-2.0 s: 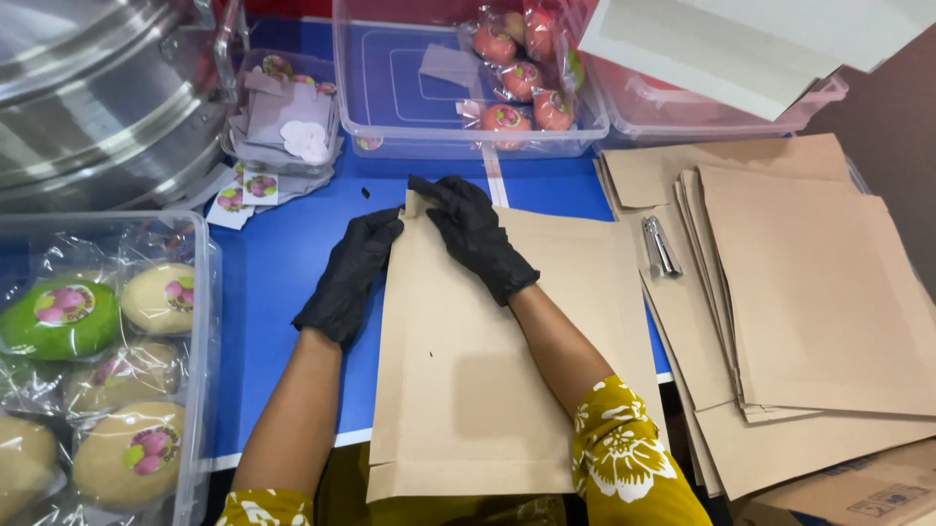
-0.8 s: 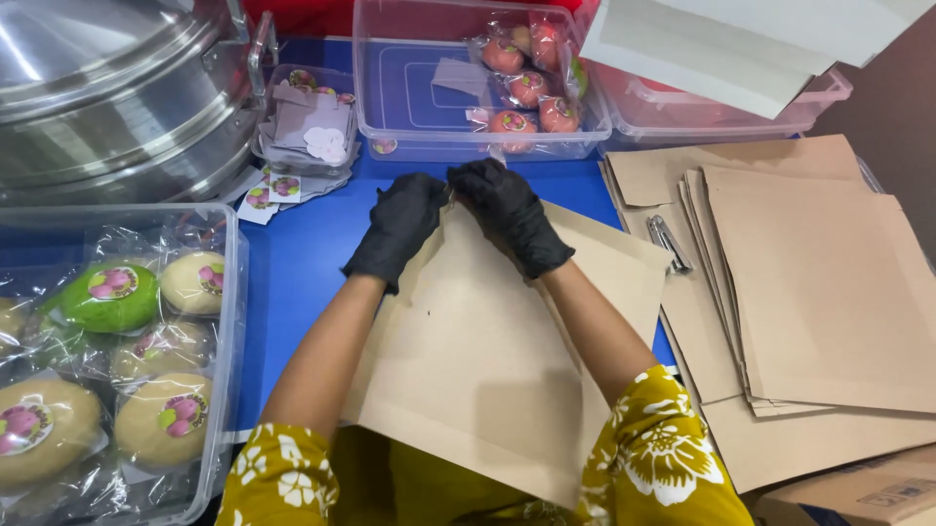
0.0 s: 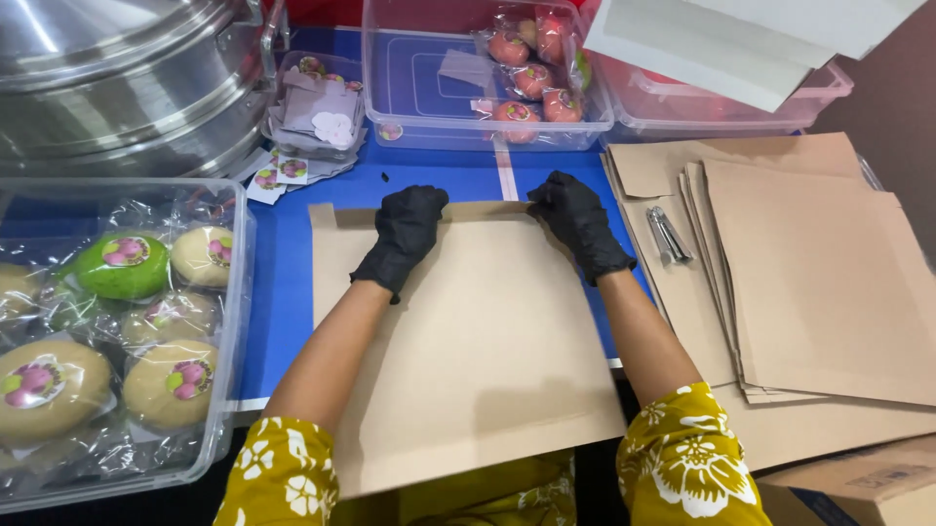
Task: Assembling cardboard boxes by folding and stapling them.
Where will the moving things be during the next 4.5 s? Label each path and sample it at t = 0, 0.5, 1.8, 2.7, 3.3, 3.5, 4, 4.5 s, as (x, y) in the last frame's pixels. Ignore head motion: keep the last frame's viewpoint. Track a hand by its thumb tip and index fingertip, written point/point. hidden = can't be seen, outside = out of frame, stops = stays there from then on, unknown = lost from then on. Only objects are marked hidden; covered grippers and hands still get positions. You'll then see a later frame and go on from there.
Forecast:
brown cardboard box blank: (461, 336) (451, 339) (446, 341) (439, 342) (450, 342) (450, 340) stops
small metal stapler: (668, 235) (668, 235) (668, 235) (636, 195) (551, 196) stops
left hand: (445, 210)/(448, 203) (458, 218)/(460, 211) (532, 220)/(525, 216) (530, 220)/(530, 216) (530, 217)/(530, 187) (531, 211)/(531, 189) (528, 214)/(532, 187) (549, 221)/(538, 186)
right hand: (529, 209)/(531, 195) (533, 214)/(542, 211) (531, 216)/(530, 204) (625, 207)/(632, 191) (544, 204)/(546, 175) (542, 206)/(543, 179) (538, 203)/(539, 195) (541, 205)/(538, 196)

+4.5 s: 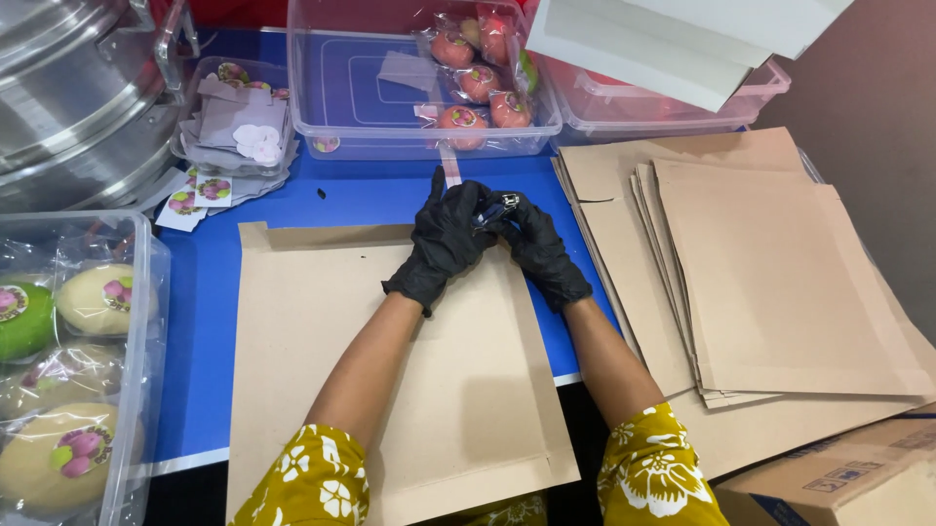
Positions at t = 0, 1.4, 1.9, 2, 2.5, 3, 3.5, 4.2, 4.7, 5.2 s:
brown cardboard box blank: (395, 365) (389, 334) (412, 381) (406, 381) (386, 390) (409, 373) (403, 372) (406, 314) (462, 345) (478, 341)
small metal stapler: (494, 213) (618, 185) (535, 214) (539, 211) (530, 209) (503, 208) (405, 171) (474, 144) (371, 227) (368, 230)
left hand: (500, 233)/(487, 198) (356, 200)/(370, 149) (442, 234)/(446, 212) (481, 224)/(482, 207) (486, 221)/(488, 220) (462, 195)/(465, 191) (391, 187)/(384, 164) (300, 150)/(285, 145) (345, 221)/(339, 222) (297, 225)/(306, 203)
right hand: (489, 219)/(486, 210) (586, 187)/(587, 179) (512, 240)/(522, 223) (508, 236)/(523, 221) (496, 234)/(509, 218) (471, 239)/(484, 211) (405, 211)/(409, 167) (467, 183)/(479, 148) (365, 232)/(376, 220) (360, 239)/(375, 227)

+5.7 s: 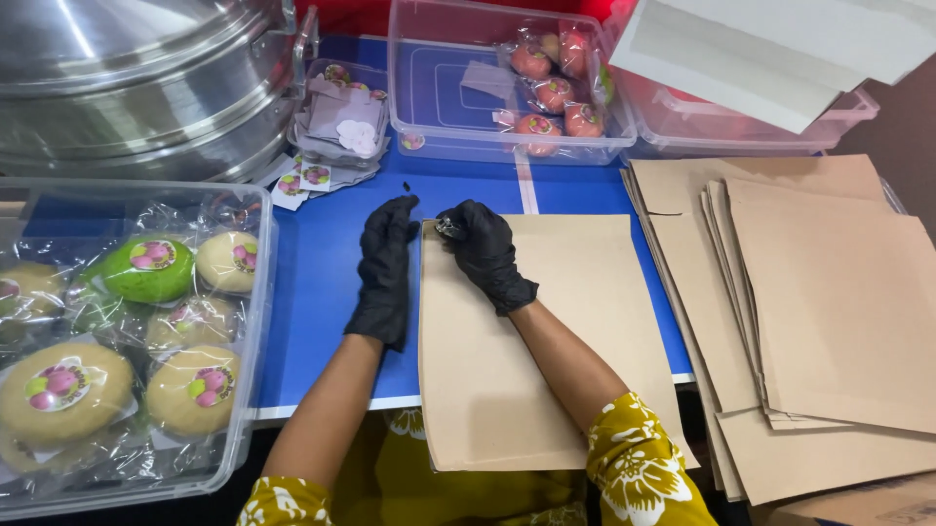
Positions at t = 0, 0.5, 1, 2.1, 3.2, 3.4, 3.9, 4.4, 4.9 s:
brown cardboard box blank: (541, 339) (543, 340) (545, 343) (547, 344) (544, 345) (542, 344) (545, 351) stops
small metal stapler: (449, 228) (448, 225) (504, 199) (456, 209) (451, 208) (450, 209) (464, 211) (466, 213) (506, 185)
left hand: (415, 217)/(412, 197) (431, 224)/(428, 213) (429, 225)/(427, 220) (429, 227)/(354, 185) (444, 235)/(436, 195) (448, 228)/(436, 196) (453, 248)/(438, 200) (458, 251)/(444, 212) (448, 246)/(443, 220)
right hand: (440, 229)/(451, 225) (439, 229)/(451, 217) (511, 178)/(486, 182) (436, 226)/(440, 208) (428, 224)/(434, 211) (428, 225)/(440, 209) (442, 231)/(447, 206) (449, 196)/(454, 207) (496, 169)/(489, 174)

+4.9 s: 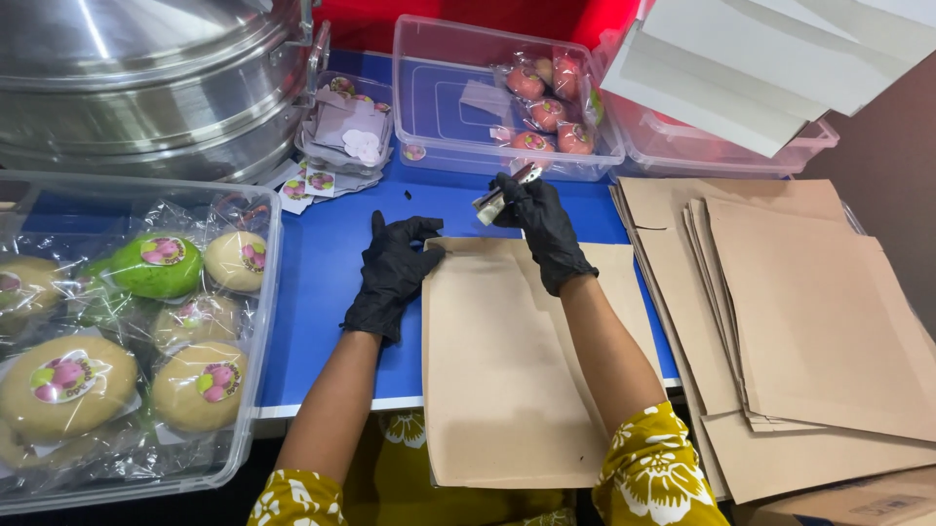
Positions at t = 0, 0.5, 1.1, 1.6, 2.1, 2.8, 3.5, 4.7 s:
small metal stapler: (506, 193) (481, 243) (473, 299) (473, 299) (473, 299) (473, 299) (473, 294) (461, 228)
left hand: (446, 252)/(442, 226) (441, 249)/(440, 233) (433, 244)/(434, 232) (438, 252)/(439, 238) (432, 234)/(423, 230) (431, 251)/(432, 235) (443, 246)/(443, 241) (436, 240)/(436, 236)
right hand: (496, 178)/(488, 183) (476, 262)/(475, 253) (438, 234)/(439, 231) (442, 241)/(447, 234) (361, 165)/(360, 116) (461, 246)/(459, 239) (476, 320)/(484, 294) (452, 238)/(453, 225)

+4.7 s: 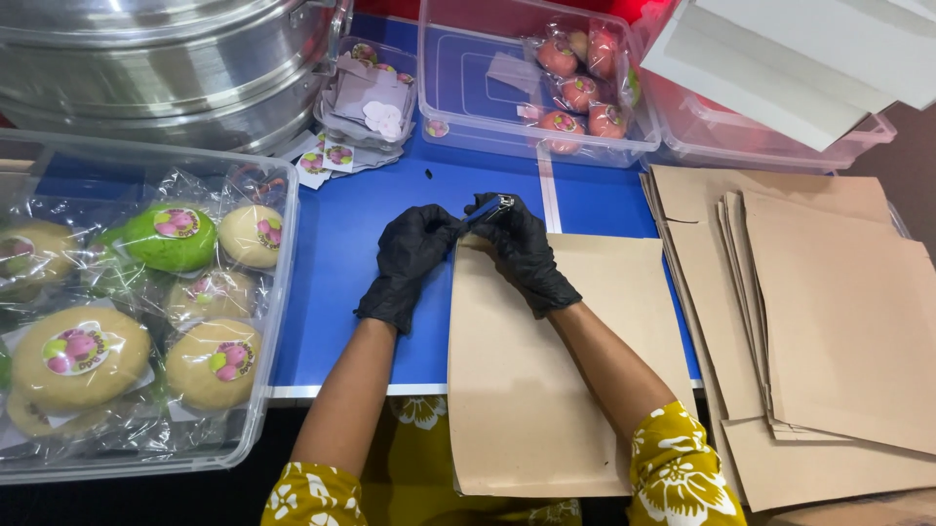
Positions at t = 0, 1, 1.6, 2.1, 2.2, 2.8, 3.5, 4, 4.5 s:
brown cardboard box blank: (567, 362) (566, 363) (569, 366) (567, 366) (569, 366) (561, 365) (526, 359) (513, 363) (514, 380)
small metal stapler: (486, 213) (489, 213) (494, 212) (498, 211) (507, 207) (657, 233) (591, 199) (609, 190) (580, 192)
left hand: (456, 223)/(456, 218) (480, 242)/(468, 210) (464, 239)/(462, 207) (465, 238)/(466, 201) (466, 238)/(467, 202) (464, 213)/(459, 194) (498, 219)/(495, 204) (526, 220)/(524, 210) (522, 234)/(526, 226)
right hand: (474, 222)/(476, 209) (472, 225)/(475, 215) (482, 214)/(479, 190) (490, 199)/(498, 188) (497, 193)/(504, 183) (643, 253)/(650, 235) (571, 228)/(582, 209) (570, 218)/(584, 201) (553, 208)/(565, 192)

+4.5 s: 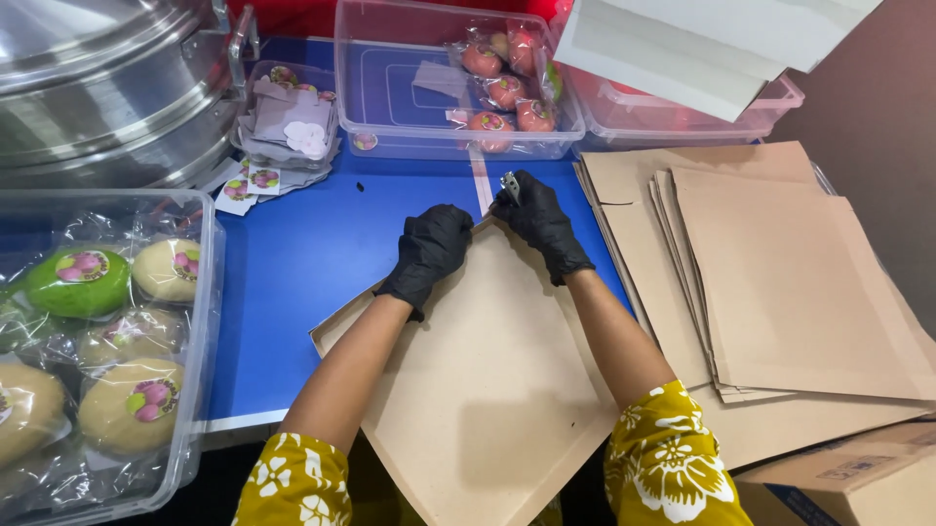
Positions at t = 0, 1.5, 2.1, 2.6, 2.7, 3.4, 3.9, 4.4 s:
brown cardboard box blank: (475, 380) (436, 389) (442, 387) (403, 348) (403, 349) (415, 358) (419, 366) (425, 360)
small metal stapler: (510, 188) (489, 243) (506, 218) (511, 207) (508, 209) (532, 204) (520, 199) (500, 203)
left hand: (466, 236)/(469, 227) (457, 236)/(463, 229) (480, 224)/(477, 233) (496, 227)/(488, 216) (496, 224)/(489, 217) (482, 224)/(475, 209) (476, 226)/(471, 210) (474, 226)/(465, 200)
right hand: (492, 206)/(502, 190) (493, 240)/(494, 233) (490, 233)/(495, 206) (496, 218)/(504, 209) (494, 220)/(503, 212) (538, 197)/(531, 187) (501, 212)/(511, 183) (486, 220)/(490, 191)

